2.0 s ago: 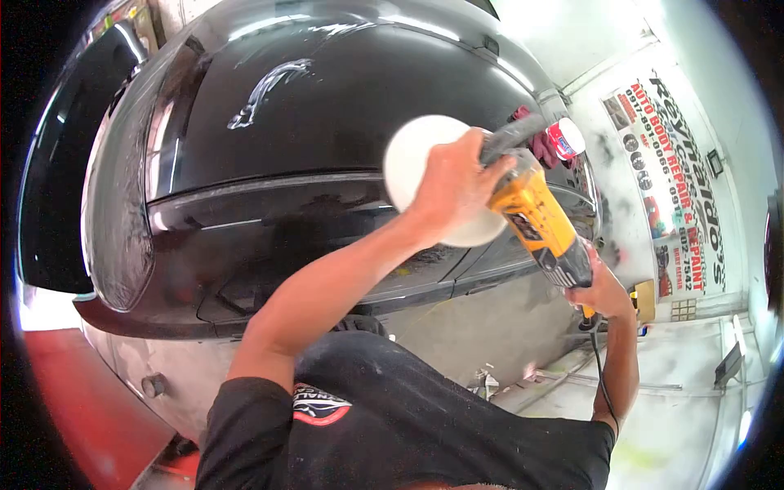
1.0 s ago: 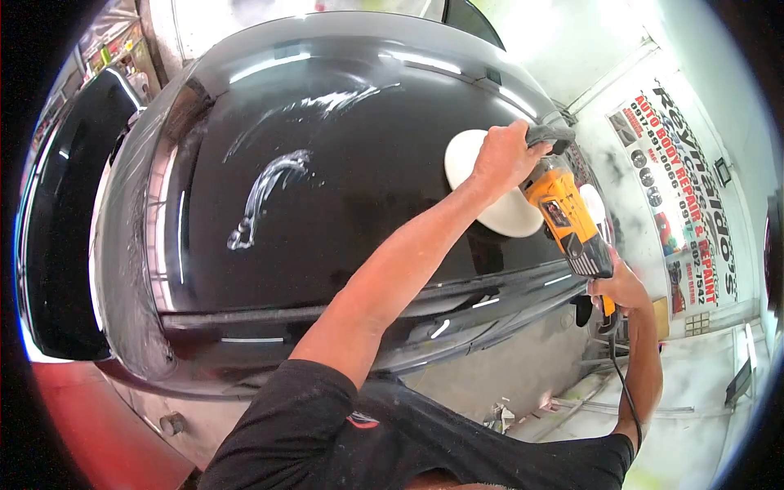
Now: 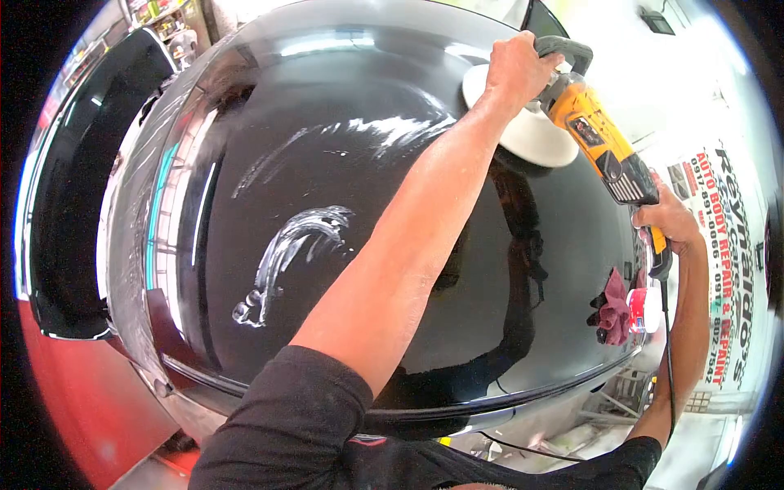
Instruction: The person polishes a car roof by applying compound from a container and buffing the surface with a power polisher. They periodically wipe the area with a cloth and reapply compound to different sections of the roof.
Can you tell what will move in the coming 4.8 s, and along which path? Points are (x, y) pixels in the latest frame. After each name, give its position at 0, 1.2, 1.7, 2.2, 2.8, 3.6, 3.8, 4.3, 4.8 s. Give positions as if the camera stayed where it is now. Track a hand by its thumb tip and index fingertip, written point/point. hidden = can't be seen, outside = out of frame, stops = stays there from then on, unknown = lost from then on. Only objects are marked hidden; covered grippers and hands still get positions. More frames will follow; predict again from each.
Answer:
yellow power polisher with white pad: (582, 120) (311, 43) (519, 70) (617, 134) (389, 26) (556, 106) (619, 155) (621, 148) (229, 114)
left hand: (562, 62)/(538, 56) outside/(229, 2) outside (612, 82)/(595, 69) outside (527, 29)/(499, 20) (619, 99)/(602, 93) (601, 74)/(564, 60) (104, 72)/(104, 83)
right hand: (640, 220)/(645, 175) (394, 44)/(387, 32) (587, 122)/(574, 98) (654, 210)/(657, 181) (486, 61)/(466, 30) (615, 173)/(604, 140) (655, 237)/(661, 205) (677, 260)/(685, 196) (417, 145)/(385, 92)

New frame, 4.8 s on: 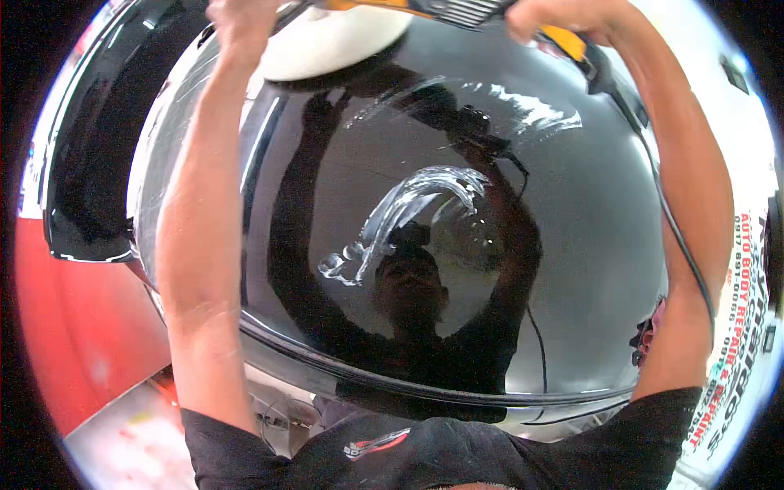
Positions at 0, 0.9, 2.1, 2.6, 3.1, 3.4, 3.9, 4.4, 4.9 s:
yellow power polisher with white pad: (398, 7) (705, 256) (666, 169) (714, 246) outside outside (164, 161) (246, 368) (184, 422)
left hand: outside (722, 210)/(704, 192) (666, 88)/(620, 59) (727, 197)/(704, 179) outside unknown
right hand: (519, 43)/(496, 23) (710, 343)/(727, 304) (703, 284)/(711, 212) (720, 346)/(735, 297) (600, 32)/outside unknown

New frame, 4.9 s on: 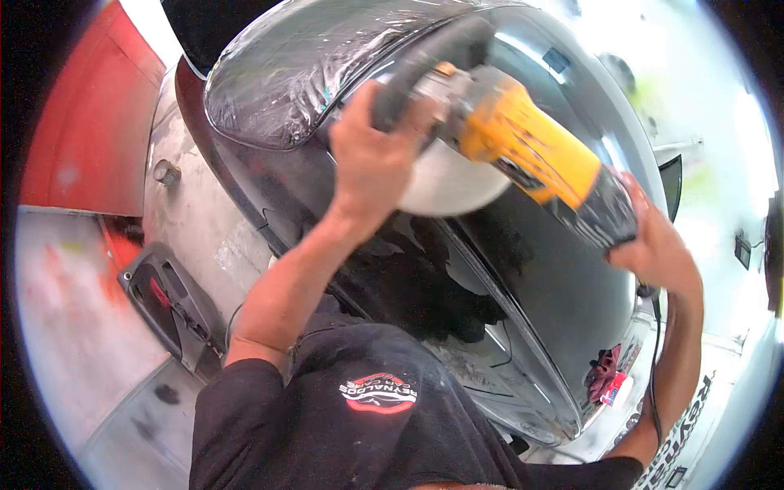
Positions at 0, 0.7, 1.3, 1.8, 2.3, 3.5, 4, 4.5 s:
yellow power polisher with white pad: (514, 137) (585, 376) (596, 425) (654, 313) (657, 292) (655, 259) hidden hidden
left hand: (432, 103)/(413, 99) (588, 360)/(578, 337) (625, 406)/(620, 387) (677, 279)/(669, 264) (676, 259)/(673, 248) (672, 228)/(665, 219) unknown
right hand: (618, 252)/(606, 170) (566, 445)/(596, 400) (545, 486)/(572, 461) (631, 378)/(642, 356) (635, 353)/(645, 340) (644, 330)/(653, 322) unknown

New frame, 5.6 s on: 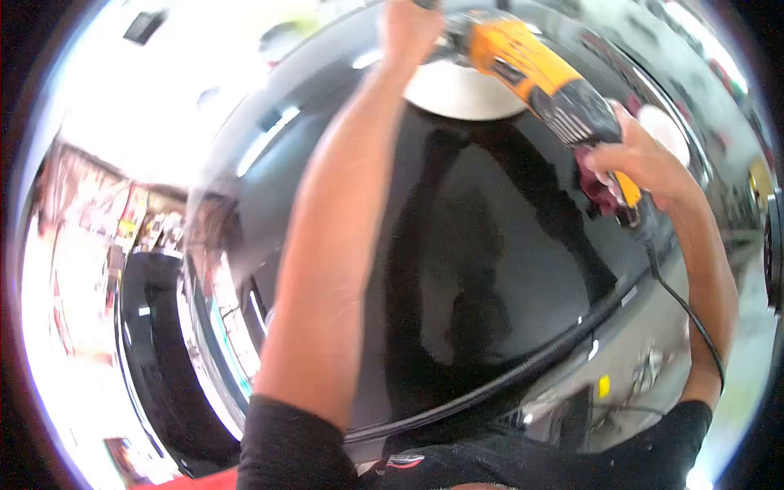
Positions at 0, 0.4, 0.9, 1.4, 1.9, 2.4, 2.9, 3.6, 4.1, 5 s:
yellow power polisher with white pad: (512, 59) (463, 62) (186, 271) (571, 8) (495, 36) (179, 350) (672, 170) (213, 348) (215, 356) (662, 68)
left hand: (438, 8)/(428, 17) (337, 47)/(330, 52) (133, 289)/(144, 288) outside (317, 27)/(312, 41) (137, 348)/(142, 342) (629, 123)/(500, 123) (153, 367)/(158, 353) (125, 365)/(147, 357) outside
right hand: (591, 162)/(589, 117) (631, 168)/(587, 94) (325, 341)/(299, 245) (714, 132)/(674, 68) (711, 130)/(659, 26) (249, 367)/(211, 272) (758, 244)/(737, 148) (407, 365)/(290, 165) (402, 330)/(323, 222) unknown

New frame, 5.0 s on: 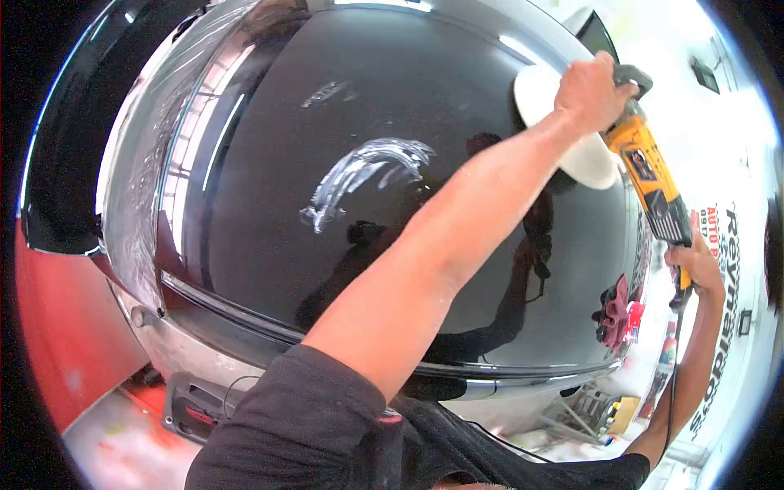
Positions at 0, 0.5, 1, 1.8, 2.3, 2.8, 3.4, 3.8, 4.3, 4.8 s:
yellow power polisher with white pad: (635, 153) (547, 55) outside (615, 102) (631, 86) (665, 222) (672, 318) (642, 351) (647, 392) (646, 423)

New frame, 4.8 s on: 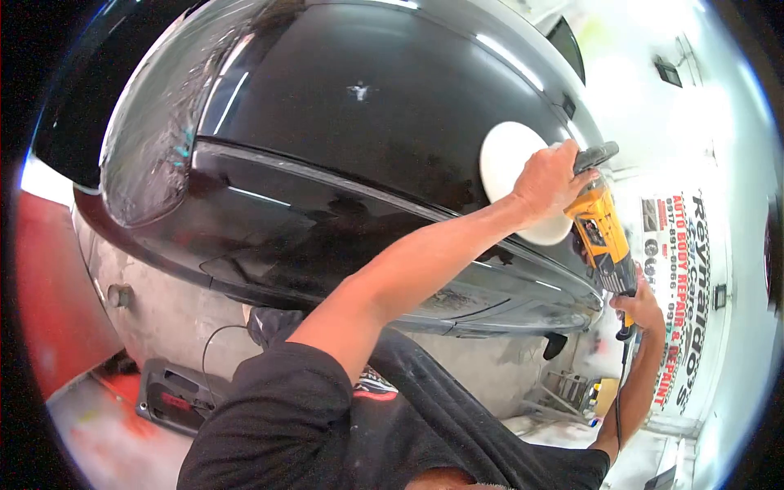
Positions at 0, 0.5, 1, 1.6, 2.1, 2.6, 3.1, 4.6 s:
yellow power polisher with white pad: (594, 220) (300, 59) (445, 206) (596, 282) (389, 144) (582, 237) (610, 157) (594, 119)
left hand: (591, 173)/(566, 163) (222, 51)/(214, 60) (287, 153)/(258, 153) (602, 217)/(581, 205) (329, 50)/(314, 43) (591, 168)/(558, 141) (617, 106)/(590, 98) (571, 56)/(550, 52)
right hand: (614, 303)/(627, 263) (466, 130)/(442, 59) (526, 308)/(525, 246) (560, 376)/(585, 336) (419, 315)/(455, 241) (549, 365)/(580, 307) (615, 255)/(623, 232) (644, 228)/(645, 190)

